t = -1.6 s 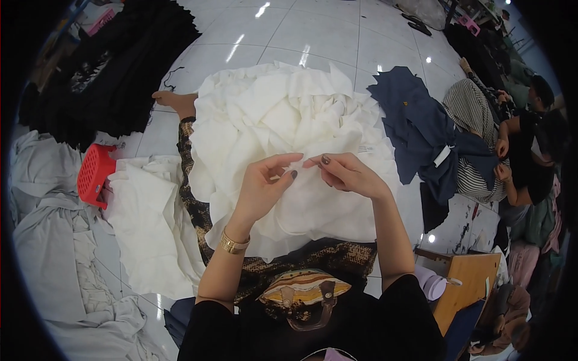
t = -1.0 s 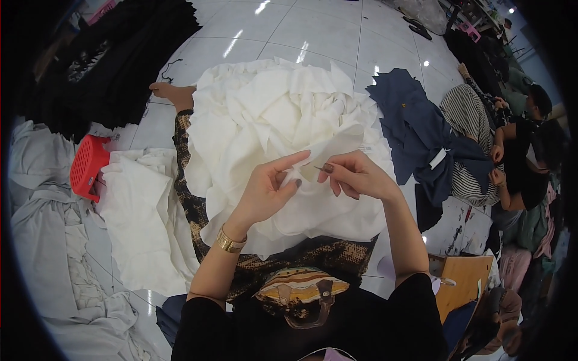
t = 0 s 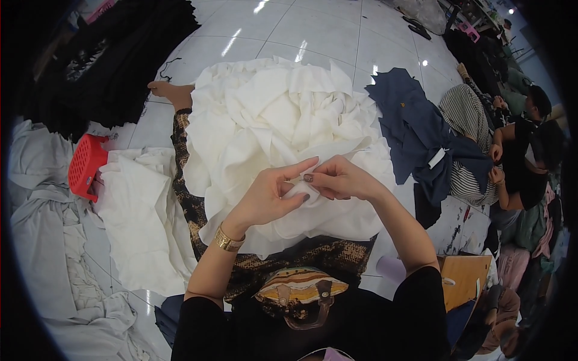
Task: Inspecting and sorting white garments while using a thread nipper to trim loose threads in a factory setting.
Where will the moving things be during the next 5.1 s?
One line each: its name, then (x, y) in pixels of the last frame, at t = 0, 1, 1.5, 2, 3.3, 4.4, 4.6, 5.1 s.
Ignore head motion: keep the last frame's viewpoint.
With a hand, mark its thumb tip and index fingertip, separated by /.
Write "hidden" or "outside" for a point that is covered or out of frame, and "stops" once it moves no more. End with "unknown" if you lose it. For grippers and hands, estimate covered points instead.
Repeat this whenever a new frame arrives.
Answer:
red thread nipper: (321, 187) (323, 187) (333, 179) (399, 15) (324, 14) (342, 114) (308, 139) (324, 142)
white garment: (321, 194) (323, 196) (320, 193) (335, 118) (242, 17) (254, 139) (240, 140) (192, 143)
left hand: (297, 199)/(312, 164) (298, 198)/(311, 159) (294, 196)/(302, 143) (274, 132)/(286, 105) unknown
right hand: (307, 178)/(323, 196) (310, 179)/(323, 195) (327, 171)/(330, 185) (384, 11)/(391, 11) (312, 15)/(320, 7) (312, 115)/(331, 105) (278, 142)/(303, 134) (319, 137)/(318, 132)

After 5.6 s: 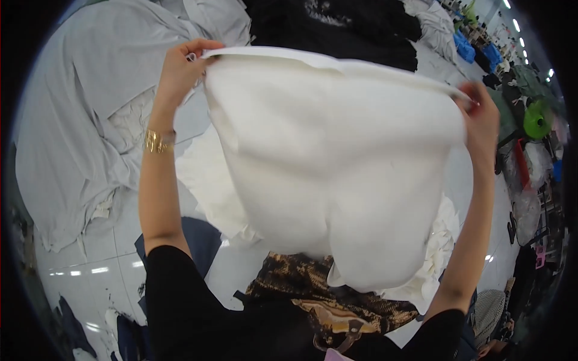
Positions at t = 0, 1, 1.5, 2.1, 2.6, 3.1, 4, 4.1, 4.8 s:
red thread nipper: (471, 97) (353, 168) (436, 273) (395, 288) (421, 274) (509, 258) (444, 265) (447, 262) (480, 294)
white garment: (334, 158) (277, 161) stops
white garment: hidden hidden (405, 246) (406, 271) (363, 219) (425, 230) (404, 213) (407, 213) (435, 229)
left hand: (211, 59)/(219, 47) (229, 253)/(212, 249) (386, 218)/(381, 211) (400, 235)/(404, 228) (329, 140)/(335, 120) (362, 203)/(368, 189) (373, 164)/(368, 160) (375, 168)/(372, 157) (436, 132)/(432, 139)
right hand: (458, 96)/(461, 87) (345, 169)/(346, 163) (434, 263)/(438, 265) (392, 281)/(398, 282) (416, 267)/(427, 261) (507, 244)/(508, 246) (439, 252)/(440, 253) (444, 248)/(445, 249) (481, 285)/(486, 281)

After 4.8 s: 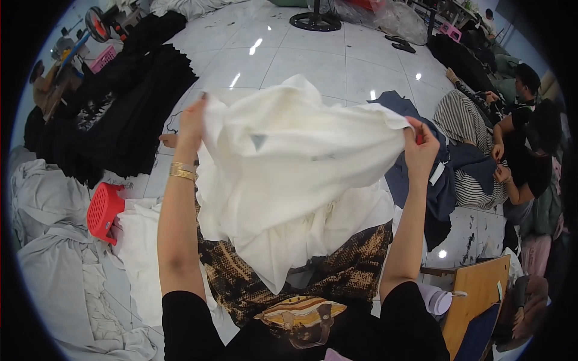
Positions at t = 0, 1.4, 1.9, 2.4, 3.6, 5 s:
red thread nipper: (419, 136) (373, 210) (384, 175) (405, 152) (334, 249) (394, 177)
white garment: (298, 153) (313, 167) (302, 163) (313, 114) (313, 181) (274, 200)
left hand: (205, 96)/(212, 102) (277, 114)/(273, 112) (220, 73)/(219, 70) (153, 118)/(157, 112) (300, 197)/(313, 197) (143, 181)/(138, 178)
right hand: (408, 128)/(409, 120) (369, 210)/(376, 203) (380, 170)/(381, 168) (406, 158)/(409, 150) (332, 250)/(327, 234) (377, 174)/(376, 174)

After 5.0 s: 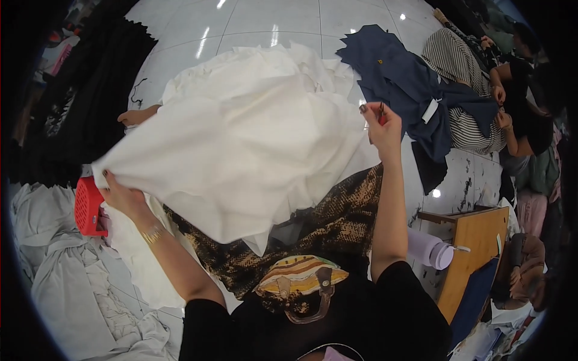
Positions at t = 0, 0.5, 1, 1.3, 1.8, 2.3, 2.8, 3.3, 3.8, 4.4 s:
red thread nipper: (381, 114) (342, 144) (294, 52) (277, 116) (280, 174) (281, 202) (277, 202) (274, 202) stops
white garment: (244, 153) (248, 150) (223, 135) (220, 138) (223, 151) (232, 152) stops
left hand: (109, 168)/(105, 165) (238, 213)/(236, 206) (147, 142)/(144, 135) (179, 154)/(173, 151) (231, 192)/(227, 185) (246, 202)/(257, 173) (250, 204)/(261, 175) stops
right hand: (361, 112)/(361, 111) (339, 144)/(333, 133) (285, 52)/(285, 42) (261, 117)/(261, 111) (270, 163)/(257, 163) (273, 197)/(258, 198) (267, 195)/(261, 205) (263, 195)/(264, 208) stops

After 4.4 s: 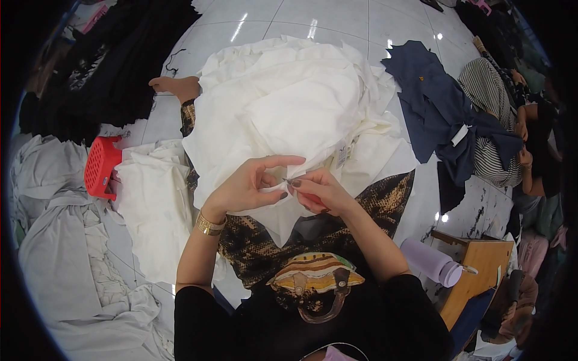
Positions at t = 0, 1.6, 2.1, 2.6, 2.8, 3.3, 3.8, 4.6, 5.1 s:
red thread nipper: (305, 192) outside (217, 67) (143, 139) (132, 154) (241, 153) (426, 170) (345, 106) (470, 52)
white garment: (280, 134) (235, 89) (127, 130) (55, 217) (133, 227) (158, 212) stops
white garment: hidden hidden hidden hidden hidden (308, 160) (362, 149) (279, 148) (298, 108)
left hand: (283, 194)/(301, 162) (136, 140)/(120, 146) unknown
right hand: (296, 184)/(293, 196) (398, 0)/outside unknown

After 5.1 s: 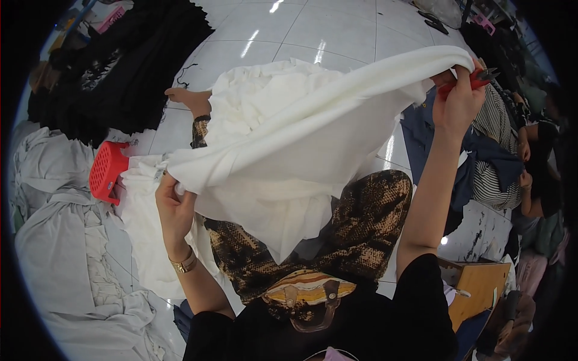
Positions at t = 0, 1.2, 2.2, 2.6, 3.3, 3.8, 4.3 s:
red thread nipper: (470, 82) (397, 132) (337, 211) (330, 202) (309, 177) (463, 129) (406, 174)
white garment: (303, 140) (271, 168) (294, 180) (289, 179) (255, 198) (248, 130) (288, 153)
left hand: (195, 182)/(190, 167) (202, 210)/(198, 184) (311, 191)/(328, 182) (311, 196)/(332, 182) (313, 221)/(315, 202) (126, 117)/(119, 106) (221, 175)/(219, 168)
right hand: (462, 63)/(462, 55) (377, 132)/(374, 122) (338, 195)/(325, 201) (326, 190)/(318, 202) (291, 192)/(293, 180) (445, 95)/(448, 97) (392, 167)/(395, 163)

